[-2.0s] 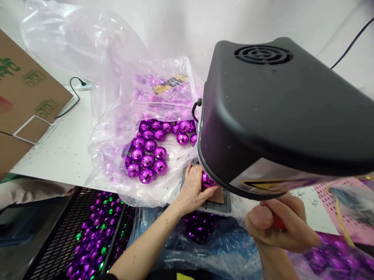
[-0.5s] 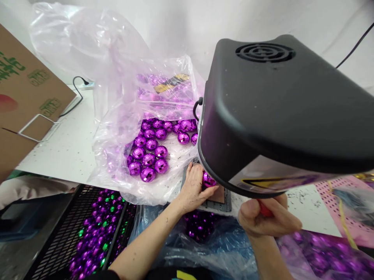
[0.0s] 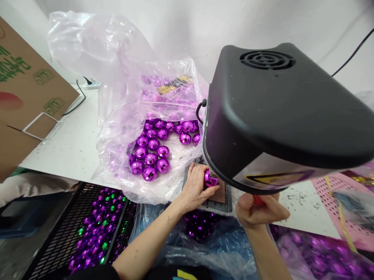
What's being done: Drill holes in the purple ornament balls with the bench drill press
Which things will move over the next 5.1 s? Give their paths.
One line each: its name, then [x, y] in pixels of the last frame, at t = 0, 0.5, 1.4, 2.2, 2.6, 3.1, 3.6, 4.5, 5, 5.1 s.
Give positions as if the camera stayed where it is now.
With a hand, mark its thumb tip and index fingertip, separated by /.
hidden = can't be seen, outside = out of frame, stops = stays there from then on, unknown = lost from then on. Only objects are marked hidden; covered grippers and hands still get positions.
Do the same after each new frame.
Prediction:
red-knobbed drill press lever: [258, 201] [277, 185] [350, 126] [354, 129] [353, 127] [355, 126] stops
purple ornament ball: [210, 178] [210, 178] [185, 184] [191, 190] [191, 188] [193, 189] [191, 203] [210, 214] [223, 217] [224, 218]
left hand: [219, 186]/[217, 173] [218, 185]/[215, 172] [172, 170]/[190, 176] [180, 175]/[196, 180] [178, 176]/[193, 182] [180, 175]/[196, 182] [179, 185]/[193, 195] [199, 191]/[211, 203] [210, 192]/[223, 208] [212, 193]/[226, 206]

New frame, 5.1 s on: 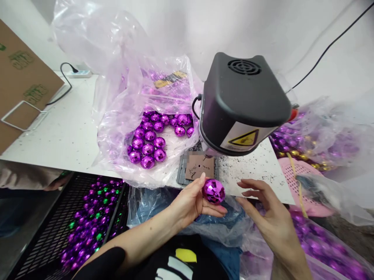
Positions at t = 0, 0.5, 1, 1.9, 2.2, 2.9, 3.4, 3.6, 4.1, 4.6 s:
purple ornament ball: [214, 191] [218, 194] [280, 202] [216, 190] [207, 190] [198, 186] [190, 184] [249, 189] [270, 202] [235, 190]
left hand: [205, 172]/[215, 183] [203, 177]/[212, 186] [204, 185]/[214, 192] [209, 180]/[215, 185] [199, 181]/[203, 187] [182, 174]/[188, 183] [180, 182]/[181, 188] [188, 185]/[189, 185] [200, 187]/[199, 186] [194, 185]/[193, 185]
right hand: [241, 197]/[245, 183] [216, 200]/[220, 182] [268, 195]/[289, 195] [205, 193]/[221, 179] [198, 193]/[211, 179] [187, 190]/[199, 174] [182, 190]/[197, 172] [234, 191]/[256, 179] [253, 201]/[286, 196] [223, 194]/[246, 183]

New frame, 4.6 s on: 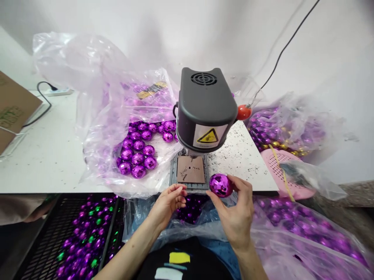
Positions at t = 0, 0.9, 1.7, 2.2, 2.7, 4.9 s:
purple ornament ball: [150, 163] [157, 159] [189, 164] [193, 166] stops
left hand: [186, 187]/[185, 187] [159, 158]/[158, 152] [192, 170]/[189, 159] [197, 171]/[194, 160] stops
right hand: [210, 191]/[229, 177] [203, 188]/[206, 180] [220, 186]/[221, 181] unknown

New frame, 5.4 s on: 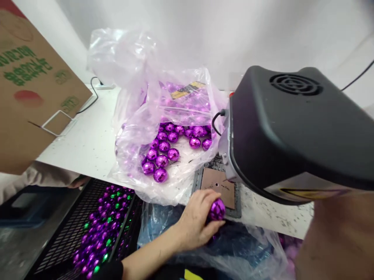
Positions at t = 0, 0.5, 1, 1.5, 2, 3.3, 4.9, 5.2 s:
purple ornament ball: [173, 155] [176, 154] [204, 177] [214, 178] [220, 184] hidden hidden hidden
left hand: [223, 220]/[221, 193] [180, 153]/[175, 148] [204, 175]/[207, 173] [216, 186]/[214, 172] [223, 192]/[225, 179] unknown

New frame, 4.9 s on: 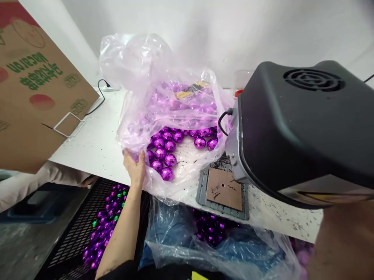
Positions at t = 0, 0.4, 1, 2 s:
purple ornament ball: [170, 160] [170, 160] [193, 162] [218, 181]
left hand: [142, 150]/[125, 147] [163, 152]/[154, 144] [197, 166]/[195, 154] [223, 186]/[219, 173]

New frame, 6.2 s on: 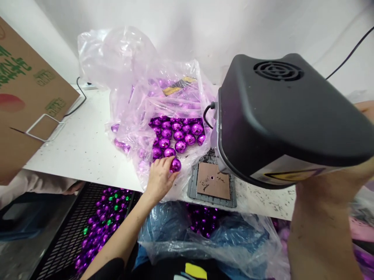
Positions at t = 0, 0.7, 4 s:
red-knobbed drill press lever: hidden [360, 121] [352, 122]
purple ornament ball: [175, 165] [209, 173] hidden
left hand: [176, 170]/[174, 156] [213, 178]/[208, 165] [178, 163]/[179, 150]

